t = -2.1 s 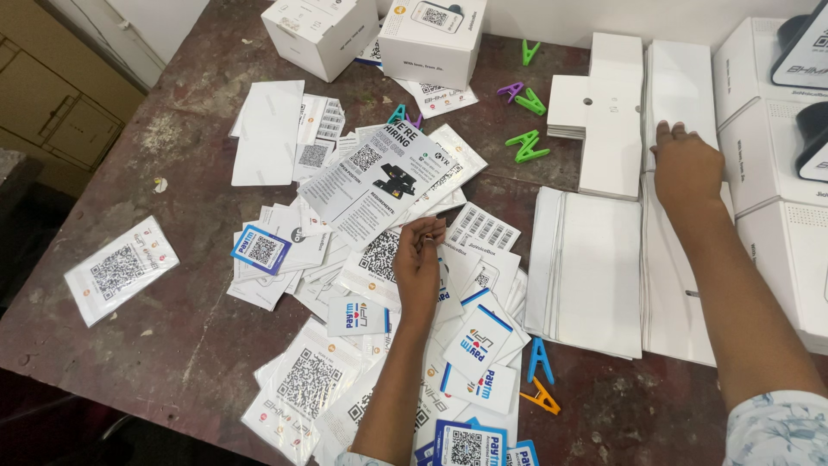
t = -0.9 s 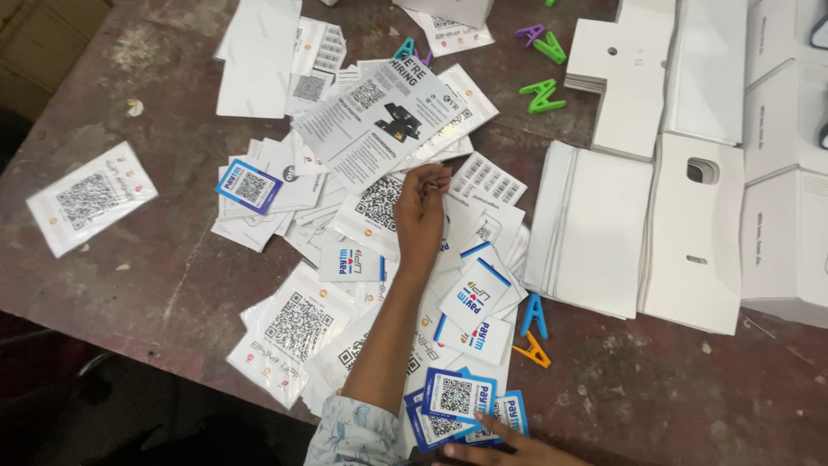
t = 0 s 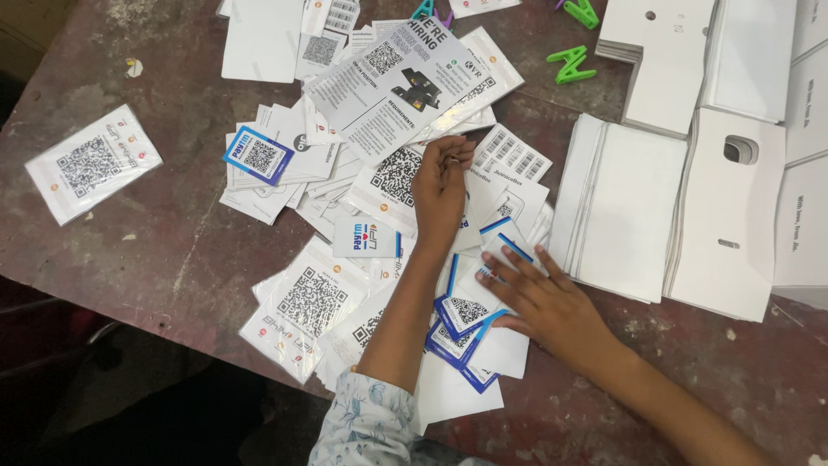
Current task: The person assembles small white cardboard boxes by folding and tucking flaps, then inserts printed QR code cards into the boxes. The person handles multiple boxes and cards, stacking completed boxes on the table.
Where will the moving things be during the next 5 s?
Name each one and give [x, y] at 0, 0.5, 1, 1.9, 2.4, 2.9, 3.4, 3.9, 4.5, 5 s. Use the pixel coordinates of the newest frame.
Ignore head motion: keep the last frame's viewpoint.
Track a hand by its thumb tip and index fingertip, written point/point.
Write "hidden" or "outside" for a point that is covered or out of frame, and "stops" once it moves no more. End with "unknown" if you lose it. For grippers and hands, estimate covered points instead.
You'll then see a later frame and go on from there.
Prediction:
white cardboard box with QR speaker picture: outside outside outside outside outside outside [619, 35] outside outside outside
left hand: [454, 160]/[463, 141] [458, 161]/[468, 143] [467, 145]/[482, 133] [477, 138]/[489, 128] stops
right hand: [495, 329]/[481, 276] [460, 448]/[424, 397] [464, 422]/[431, 383] outside outside outside [602, 164]/[679, 84] outside outside outside

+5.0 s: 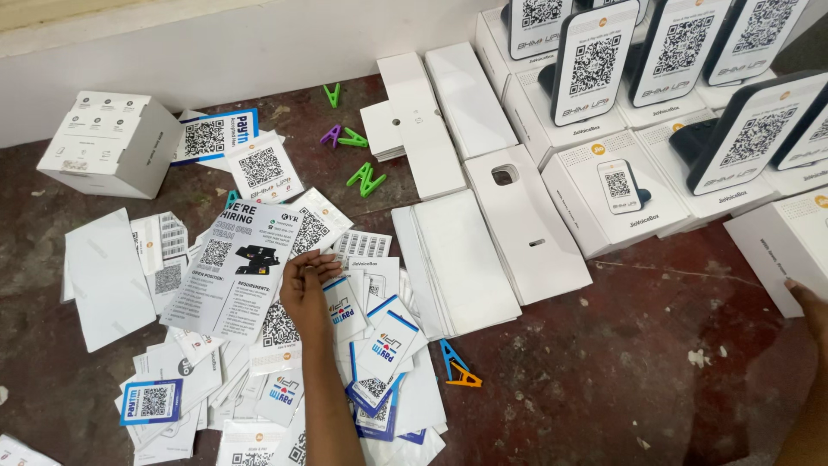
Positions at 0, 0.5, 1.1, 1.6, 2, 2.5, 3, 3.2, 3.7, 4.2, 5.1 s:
white cardboard box with QR speaker picture: [787, 252] [801, 233] outside outside outside hidden hidden hidden hidden hidden hidden
white printed cardboard box: [110, 144] [110, 144] [110, 144] [110, 144] [110, 144] [110, 144] [110, 144] [126, 134] [238, 124] [298, 124] [462, 239]
right hand: [770, 297]/[799, 293] [786, 273]/[826, 267] [805, 272]/outside [781, 264]/outside [731, 212]/outside [280, 193]/[236, 123] [161, 184]/[84, 166] [156, 183]/[133, 173] [197, 178]/[154, 119] [226, 170]/[250, 136] [486, 290]/[490, 194]

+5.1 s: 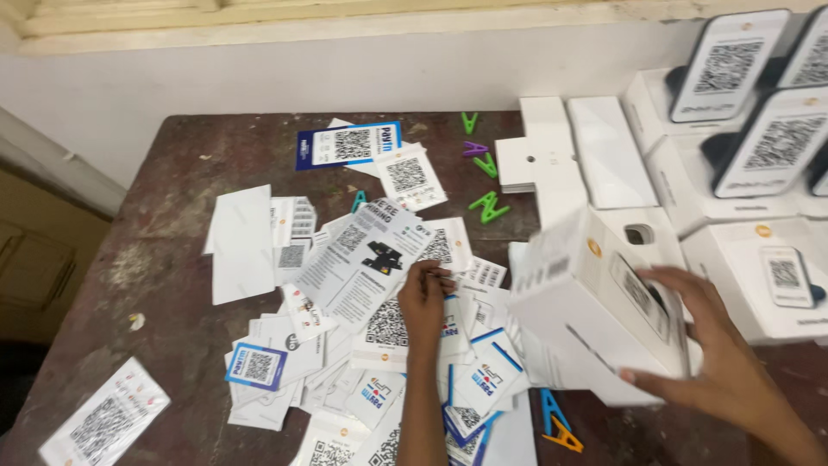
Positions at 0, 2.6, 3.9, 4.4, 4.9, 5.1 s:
white printed cardboard box: [599, 308] outside stops
BHIM UPI QR card in plastic sleeve: [386, 326] [386, 326] [386, 326] [386, 326] [386, 326] [403, 329]
blue clothes peg: [552, 410] [552, 410] [526, 424] [492, 422] stops
orange clothes peg: [563, 438] [563, 438] [536, 435] [509, 442] [519, 446] [519, 446]
left hand: [431, 278]/[440, 267] [445, 370]/[425, 342] outside/[442, 434] [442, 444]/[398, 417] [397, 343]/[354, 334] [392, 358]/[382, 357]
right hand: [624, 371]/[646, 271] outside outside/[534, 458] [528, 461]/[513, 444] [533, 434]/[520, 416] [533, 433]/[521, 416]

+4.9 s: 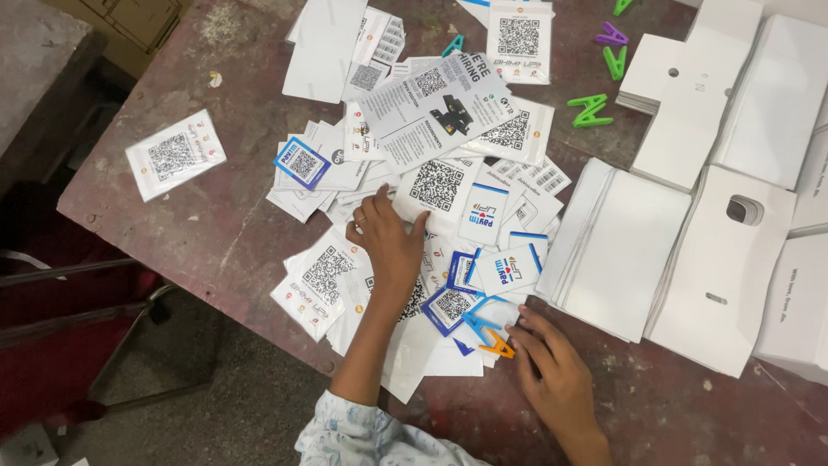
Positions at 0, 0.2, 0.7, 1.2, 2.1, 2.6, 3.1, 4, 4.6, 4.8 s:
BHIM UPI QR card in plastic sleeve: [436, 186] [437, 203] [575, 307] [574, 312] [592, 313] [603, 322] [588, 315] [574, 377] [550, 367] [617, 365]
BHIM UPI QR card in plastic sleeve: [514, 129] [514, 129] [514, 129] [506, 97] [504, 197] [509, 317] [508, 317] [512, 302] [526, 364] [629, 369]
BHIM UPI QR card in plastic sleeve: hidden hidden hidden hidden [504, 185] [521, 249] [521, 249] [521, 249] [521, 249] [501, 325]
"We're hiring" flyer: [436, 113] [436, 113] [436, 113] [413, 109] [397, 107] stops
left hand: [426, 215]/[387, 189] [415, 226]/[406, 221] [503, 309]/[499, 289] [489, 156]/[490, 108] [426, 204]/[453, 189] [482, 338]/[458, 284] [511, 335]/[480, 255] [514, 298]/[488, 228] [484, 324]/[492, 306] [485, 323]/[459, 269]
right hand: [517, 347]/[513, 328] [518, 347]/[514, 328] [579, 333]/[581, 312] [580, 337]/[584, 314] [602, 336]/[609, 310] [618, 338]/[629, 318] [602, 335]/[612, 316] [623, 422]/[613, 374] [581, 377]/[590, 348] [641, 387]/[655, 355]

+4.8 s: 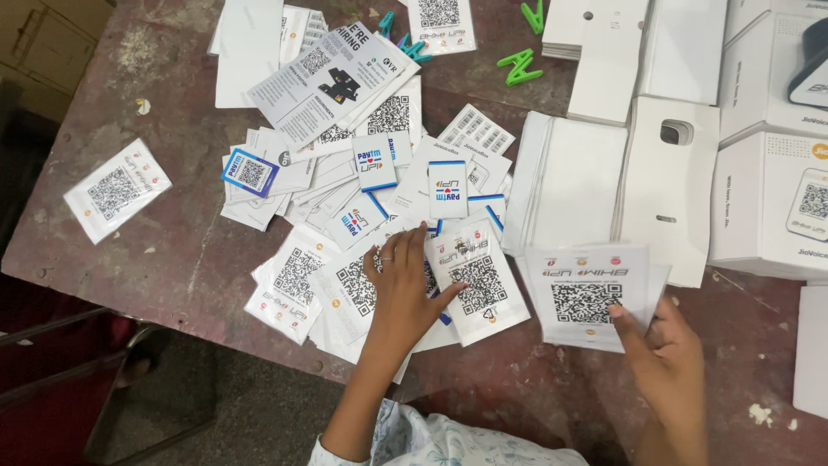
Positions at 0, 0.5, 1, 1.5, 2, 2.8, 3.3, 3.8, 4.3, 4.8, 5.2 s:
BHIM UPI QR card in plastic sleeve: [587, 298] [559, 334] [550, 326] [587, 336] [590, 334] [583, 304] [668, 233] [691, 153] [693, 151] [688, 156] [686, 152]
BHIM UPI QR card in plastic sleeve: [599, 300] [565, 338] [553, 327] [590, 337] [594, 336] [587, 306] [679, 235] [706, 154] [705, 151] stops
BHIM UPI QR card in plastic sleeve: [476, 281] [551, 341] [550, 326] [587, 336] [590, 335] [584, 305] [669, 233] [692, 153] [694, 151] [689, 156] [687, 152]
left hand: [460, 280]/[426, 232] [485, 312]/[501, 289] [532, 337]/[538, 302] [527, 330]/[529, 299] [542, 332]/[555, 311] [553, 346]/[544, 294] [623, 289]/[622, 217] [659, 200]/[659, 158] [661, 200]/[658, 156] [652, 208]/[637, 177] [646, 208]/[634, 173]
right hand: [612, 314]/[621, 283] [596, 341]/[607, 314] [586, 354]/[595, 315] [615, 357]/[628, 337] [591, 343]/[607, 315] [601, 349]/[627, 324] [670, 293]/[679, 266] [702, 204]/[721, 173] [707, 209]/[739, 186] [693, 225]/[697, 211] [707, 217]/[706, 198]

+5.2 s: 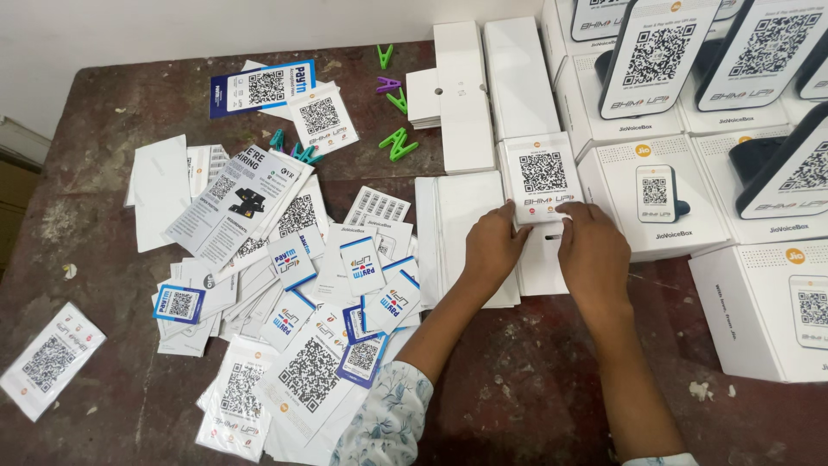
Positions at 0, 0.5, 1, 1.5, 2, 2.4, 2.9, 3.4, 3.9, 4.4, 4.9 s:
BHIM UPI QR card in plastic sleeve: [322, 119] [322, 119] [322, 119] [322, 119] [322, 119] [322, 119] [329, 104] [328, 119] [406, 283] [389, 274] [385, 276]
"We're hiring" flyer: [237, 205] [237, 205] [237, 205] [211, 184] [201, 174] stops
left hand: [529, 230]/[511, 204] [505, 233]/[499, 212] [331, 244]/[291, 231] [301, 212]/[262, 219] [349, 163]/[301, 147] [365, 135]/[316, 128] [347, 146]/[339, 140] [316, 168]/[314, 147] [385, 327]/[389, 289] [304, 251]/[273, 227] [317, 219]/[261, 187]
right hand: [567, 226]/[561, 211] [542, 234]/[547, 209] [407, 337]/[399, 295] [388, 367]/[372, 329] [388, 369]/[376, 332] [393, 370]/[384, 337] [397, 367]/[388, 338] [392, 367]/[384, 326] [420, 324]/[437, 266] [416, 307]/[399, 286] [414, 310]/[396, 289]

